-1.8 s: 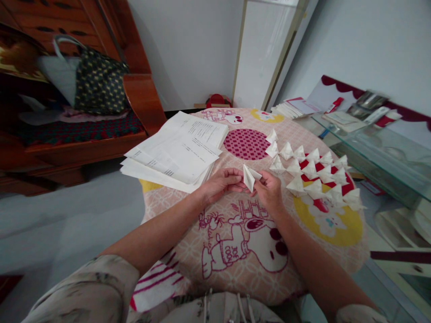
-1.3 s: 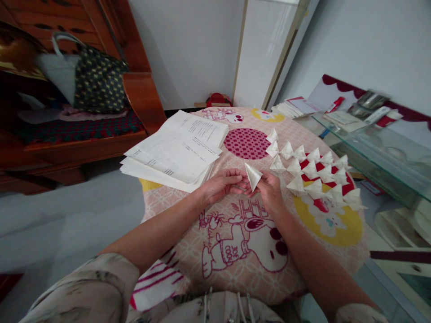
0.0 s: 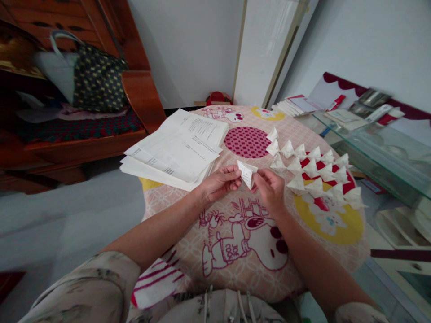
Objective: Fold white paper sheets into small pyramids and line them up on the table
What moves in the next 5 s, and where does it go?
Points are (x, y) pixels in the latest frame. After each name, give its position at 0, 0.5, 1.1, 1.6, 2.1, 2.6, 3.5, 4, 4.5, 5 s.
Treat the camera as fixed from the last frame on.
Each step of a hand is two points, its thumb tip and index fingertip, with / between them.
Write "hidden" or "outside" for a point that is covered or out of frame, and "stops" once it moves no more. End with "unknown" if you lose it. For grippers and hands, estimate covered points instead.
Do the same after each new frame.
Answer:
small folded white paper: (247, 173) (247, 182) (248, 184) (248, 176) (246, 180) (244, 180) (245, 188) (242, 186) (246, 183) (243, 190)
left hand: (245, 173)/(242, 176) (247, 179)/(242, 182) (246, 182)/(243, 189) (251, 190)/(252, 166) (249, 179)/(251, 171) (247, 175)/(249, 178) (251, 183)/(249, 189) (249, 174)/(246, 188) (249, 178)/(244, 190) (243, 186)/(232, 194)
right hand: (255, 174)/(252, 181) (250, 180)/(246, 188) (252, 182)/(253, 191) (253, 176)/(259, 187) (253, 174)/(253, 186) (252, 179)/(251, 179) (251, 182)/(253, 188) (248, 180)/(250, 188) (248, 181)/(253, 189) (246, 190)/(250, 197)

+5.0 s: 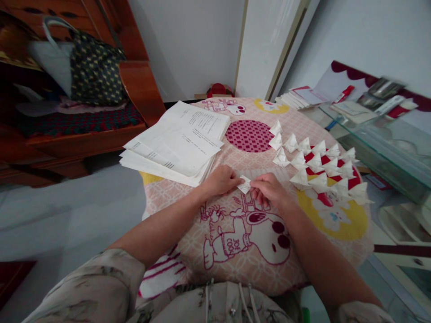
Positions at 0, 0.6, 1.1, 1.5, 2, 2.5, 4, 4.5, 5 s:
left hand: (245, 180)/(234, 189) (236, 186)/(247, 193) (240, 193)/(245, 194) (243, 188)/(243, 190) (236, 182)/(236, 185) (236, 181)/(231, 186) (237, 185)/(245, 190) (239, 183)/(245, 177) (244, 181)/(245, 177)
right hand: (248, 185)/(252, 192) (250, 186)/(248, 189) (251, 186)/(247, 188) (250, 190)/(247, 188) (250, 184)/(250, 189) (248, 181)/(250, 186) (253, 183)/(251, 183) (247, 184)/(250, 185) (246, 183)/(253, 191)

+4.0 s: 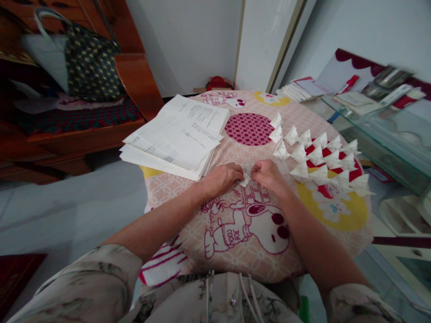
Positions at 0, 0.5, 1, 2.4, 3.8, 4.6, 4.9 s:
small folded white paper: (244, 180) (243, 178) (245, 175) (242, 183) (244, 166) (245, 181) (244, 181)
left hand: (237, 179)/(245, 183) (239, 177)/(244, 171) (243, 174)/(244, 170) (245, 174)/(240, 177) (246, 171)/(240, 171) (237, 183)/(240, 183) (238, 184)/(238, 187)
right hand: (253, 177)/(251, 177) (247, 177)/(250, 178) (245, 176)/(253, 184) (244, 178)/(249, 187) (244, 174)/(251, 182) (251, 186)/(246, 182) (248, 188)/(250, 190)

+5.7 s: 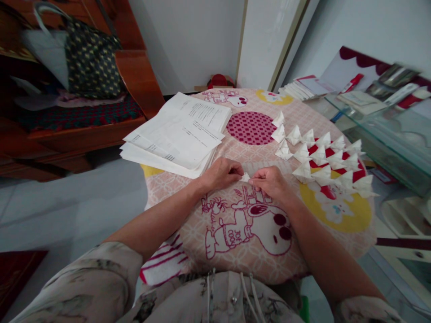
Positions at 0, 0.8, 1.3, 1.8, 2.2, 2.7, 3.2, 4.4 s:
small folded white paper: (246, 178) (244, 178) (245, 177) (246, 178) (246, 178) (247, 176) (249, 181) (253, 184)
left hand: (238, 177)/(241, 178) (238, 176)/(239, 172) (237, 175)/(241, 175) (240, 176)/(245, 179) (238, 176)/(244, 177) (242, 175)/(242, 173) (249, 182)/(247, 179) (245, 180)/(242, 188)

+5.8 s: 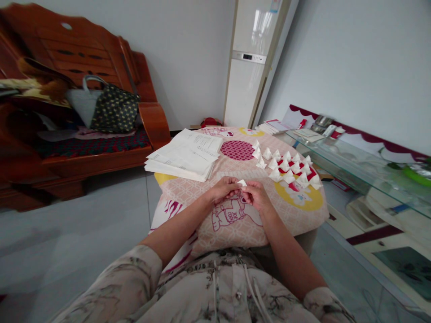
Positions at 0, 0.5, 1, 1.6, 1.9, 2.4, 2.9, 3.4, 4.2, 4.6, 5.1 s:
small folded white paper: (242, 183) (241, 183) (240, 181) (240, 185) (243, 189) (242, 187) (241, 183) (242, 178) (240, 181) (242, 183) (235, 196)
left hand: (245, 187)/(238, 190) (245, 186)/(238, 190) (243, 186)/(237, 188) (244, 188)/(237, 191) (245, 187)/(236, 194) (245, 182)/(235, 190) (241, 179)/(233, 188) (239, 175)/(236, 186) (239, 176)/(236, 182) (239, 177)/(236, 182) (237, 180)/(236, 183)
right hand: (242, 189)/(245, 194) (242, 187)/(244, 194) (242, 184)/(243, 193) (243, 182)/(242, 193) (243, 183)/(243, 193) (243, 182)/(245, 190) (243, 184)/(245, 192) (243, 182)/(243, 190) (240, 188)/(238, 182) (241, 188)/(239, 181) (242, 186)/(240, 180)

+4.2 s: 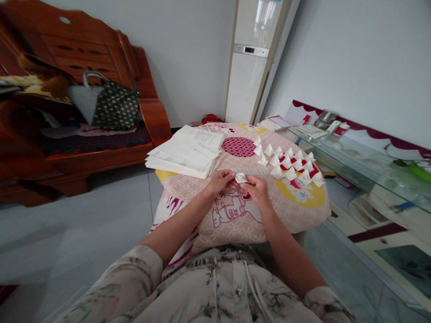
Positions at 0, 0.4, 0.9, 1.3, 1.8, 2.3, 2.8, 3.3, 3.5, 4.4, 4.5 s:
small folded white paper: (241, 178) (242, 180) (236, 192) (236, 191) (234, 193) (237, 193) (239, 197) (241, 190) (239, 186) stops
left hand: (239, 173)/(236, 179) (240, 174)/(237, 178) (238, 176)/(236, 179) (236, 178)/(236, 180) (240, 181)/(239, 184) (239, 187)/(240, 187) (235, 193)/(243, 191) (237, 188)/(238, 189) (234, 183)/(235, 184) (236, 188)/(238, 186) (238, 187)/(239, 185)
right hand: (241, 184)/(239, 179) (242, 185)/(240, 178) (242, 183)/(241, 176) (236, 191)/(235, 182) (239, 184)/(239, 178) (239, 189)/(238, 177) (244, 182)/(242, 179) (250, 178)/(248, 180) (247, 181)/(245, 180) (242, 187)/(239, 186) (243, 186)/(239, 186)

